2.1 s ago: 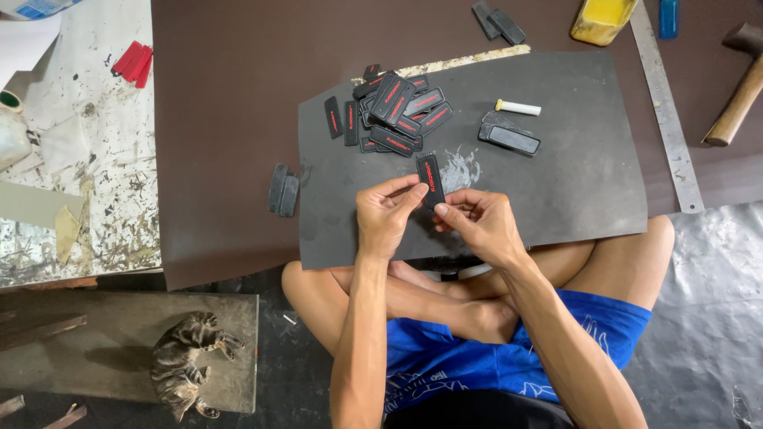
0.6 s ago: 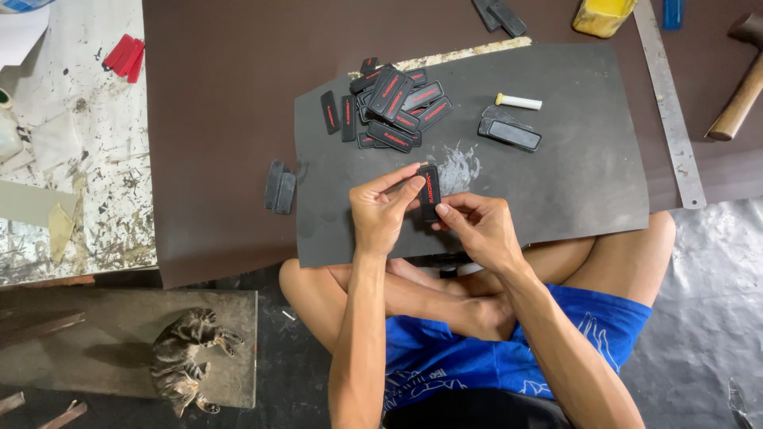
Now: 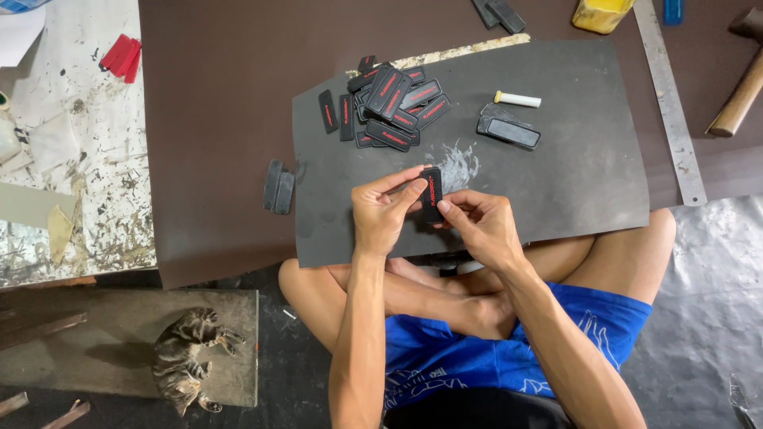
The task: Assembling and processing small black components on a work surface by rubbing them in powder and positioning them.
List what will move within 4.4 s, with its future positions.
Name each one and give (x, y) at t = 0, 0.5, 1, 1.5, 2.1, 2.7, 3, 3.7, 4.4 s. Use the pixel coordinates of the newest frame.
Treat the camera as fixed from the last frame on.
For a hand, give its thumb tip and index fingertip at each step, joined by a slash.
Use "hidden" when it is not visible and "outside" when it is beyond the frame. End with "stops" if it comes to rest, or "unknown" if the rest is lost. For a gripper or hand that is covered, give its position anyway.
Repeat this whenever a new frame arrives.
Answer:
black label with red lettering: (432, 194) (434, 198) (436, 203) (438, 206) (440, 212) (444, 213) (451, 206) (458, 200) (450, 203)
left hand: (426, 183)/(418, 168) (429, 188)/(423, 172) (433, 190)/(428, 178) (435, 193)/(430, 181) (442, 200)/(434, 176) (441, 201)/(429, 172) (448, 216)/(432, 172) (453, 227)/(423, 173) (447, 199)/(411, 152)
right hand: (443, 204)/(438, 206) (445, 203)/(442, 202) (450, 200)/(446, 201) (453, 197)/(450, 194) (454, 196)/(452, 195) (455, 195)/(454, 195) (452, 190)/(447, 188) (449, 186)/(450, 196) (443, 219)/(444, 223)

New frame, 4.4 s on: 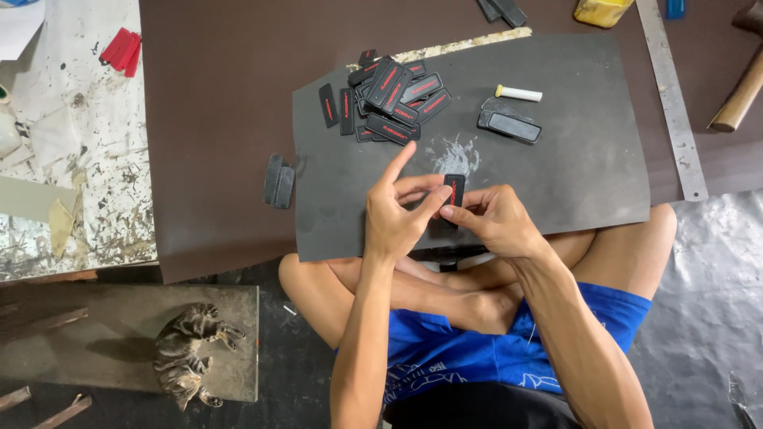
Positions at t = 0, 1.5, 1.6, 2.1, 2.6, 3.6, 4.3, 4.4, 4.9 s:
black label with red lettering: (452, 198) (443, 186) (442, 189) (452, 205) (451, 214) (451, 195) (452, 202) stops
left hand: (449, 194)/(413, 145) (446, 201)/(404, 146) (439, 198)/(406, 148) (445, 205)/(418, 157) (446, 200)/(413, 151) (438, 194)/(413, 154) (430, 236)/(436, 186) (432, 229)/(439, 184) (454, 249)/(460, 202)
right hand: (445, 214)/(445, 218) (450, 215)/(443, 217) (447, 219)/(443, 211) (453, 200)/(455, 192) (461, 196)/(461, 197) (470, 185)/(491, 188) (472, 226)/(464, 184) (477, 227)/(467, 182) (481, 239)/(474, 193)

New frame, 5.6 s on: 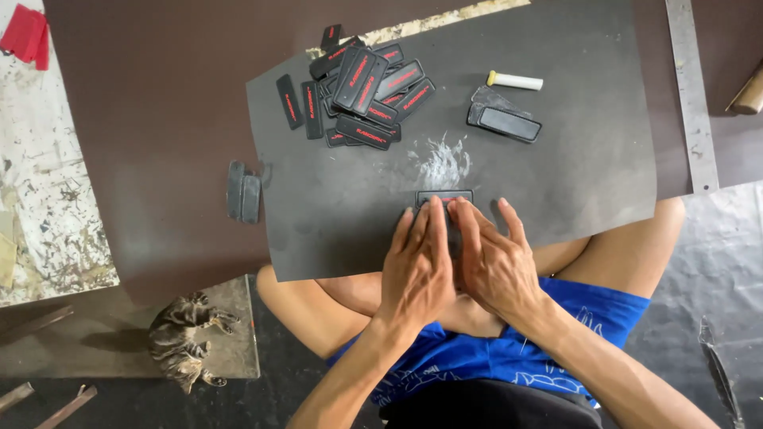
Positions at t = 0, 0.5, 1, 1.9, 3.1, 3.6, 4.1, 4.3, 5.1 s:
left hand: (438, 253)/(436, 198) (449, 252)/(451, 200) (460, 253)/(463, 201) (431, 238)/(431, 179) (433, 268)/(425, 224) (408, 261)/(405, 204) (423, 258)/(435, 204) (427, 254)/(439, 205) (428, 259)/(426, 203)
right hand: (475, 244)/(460, 195) (499, 240)/(484, 191) (505, 235)/(503, 177) (493, 232)/(473, 189) (461, 231)/(439, 185) (462, 241)/(435, 196) (492, 259)/(471, 197) (501, 257)/(485, 196) (472, 245)/(446, 191)

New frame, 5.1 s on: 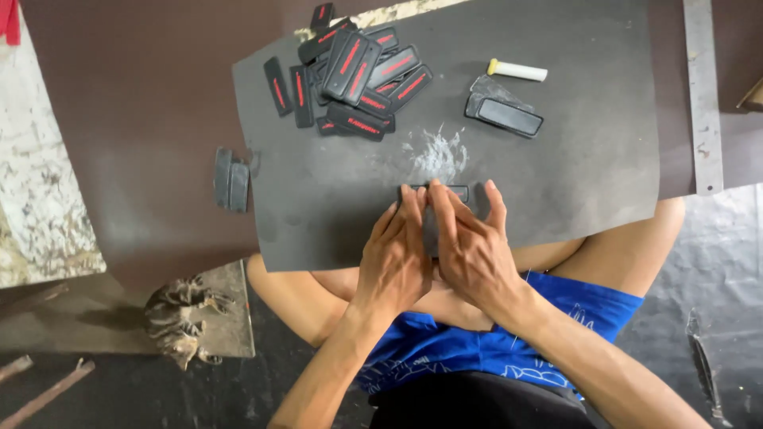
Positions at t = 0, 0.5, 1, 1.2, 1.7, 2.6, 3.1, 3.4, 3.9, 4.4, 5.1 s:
black label with red lettering: (436, 194) (430, 182) (442, 173) (436, 177) (435, 184) (441, 167) (444, 172) (445, 172) (462, 178) (455, 180) (451, 183)
left hand: (418, 248)/(416, 189) (432, 238)/(430, 176) (417, 183)/(416, 160) (423, 186)/(418, 175) (420, 188)/(419, 189) (412, 177)/(415, 177) (415, 183)/(419, 181) (435, 181)/(433, 181) (456, 192)/(445, 196) (434, 183)/(440, 188) (445, 182)/(448, 184)
right hand: (463, 234)/(436, 177) (484, 213)/(468, 164) (458, 183)/(470, 152) (461, 180)/(468, 172) (460, 182)/(456, 178) (469, 180)/(462, 175) (469, 178)/(468, 178) (469, 181)/(469, 176) (465, 184)/(466, 182) (471, 187)/(467, 188) (459, 182)/(459, 181)

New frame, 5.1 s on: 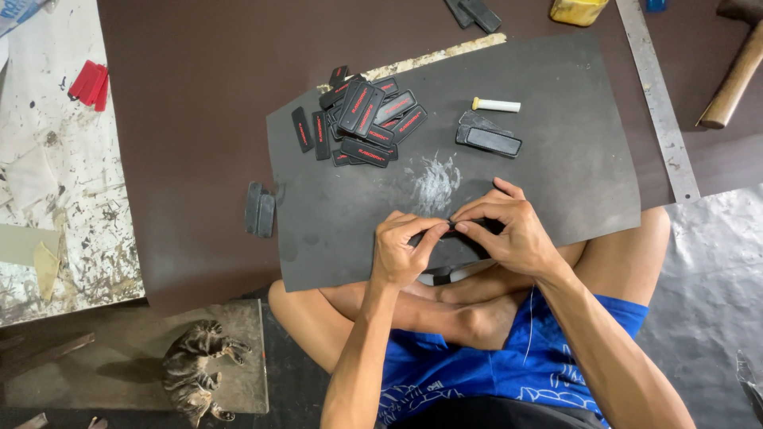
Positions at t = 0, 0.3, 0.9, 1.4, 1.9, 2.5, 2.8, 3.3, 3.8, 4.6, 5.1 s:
black label with red lettering: (451, 226) (446, 226) (445, 222) (445, 215) (448, 221) (445, 210) (441, 201) (431, 187) (380, 126) (387, 152) (387, 152)
bunch of dark gray strips: (473, 13) (473, 13) (473, 13) (473, 13) (473, 13) (473, 13) (473, 13) (473, 13) (473, 13) outside outside
left hand: (445, 224)/(448, 226) (455, 233)/(453, 230) (450, 233)/(448, 225) (433, 229)/(423, 199) (430, 236)/(424, 208) (424, 222)/(411, 191) (421, 212)/(411, 195) (413, 206)/(406, 184) (367, 143)/(346, 126) (416, 196)/(412, 208) (418, 197)/(411, 214)
right hand: (457, 226)/(457, 226) (462, 220)/(461, 222) (465, 219)/(465, 218) (462, 228)/(463, 199) (470, 238)/(471, 208) (468, 225)/(468, 198) (460, 221)/(462, 197) (473, 206)/(475, 194) (468, 210)/(469, 202) (506, 21)/(509, 3) (471, 9)/outside

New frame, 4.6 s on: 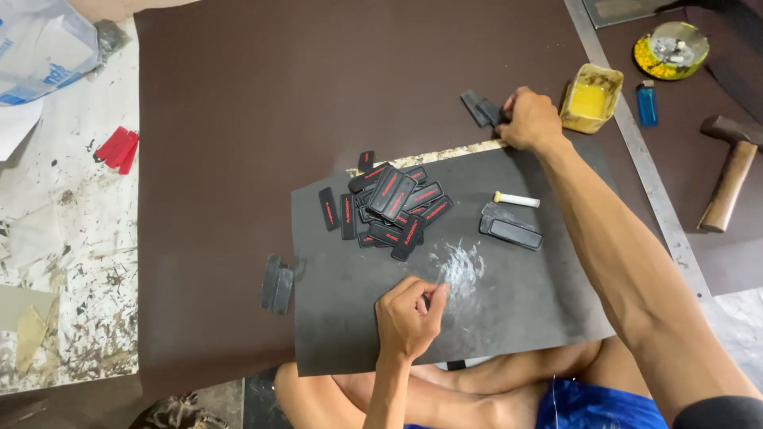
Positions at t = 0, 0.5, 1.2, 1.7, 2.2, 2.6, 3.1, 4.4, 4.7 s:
bunch of dark gray strips: (486, 112) (469, 102) (502, 133) (493, 179) stops
stack of plain black rectangular pieces: (511, 230) (511, 230) (511, 230) (511, 230) (511, 234) (514, 239) (531, 214) (507, 151) (507, 151)
right hand: (509, 131)/(512, 118) (477, 119)/(485, 103) (511, 157)/(519, 132) (510, 190)/(512, 169) (516, 256)/(521, 231) (518, 249)/(526, 234) (553, 229)/(546, 214) (537, 208)/(544, 201) (521, 211)/(526, 198)

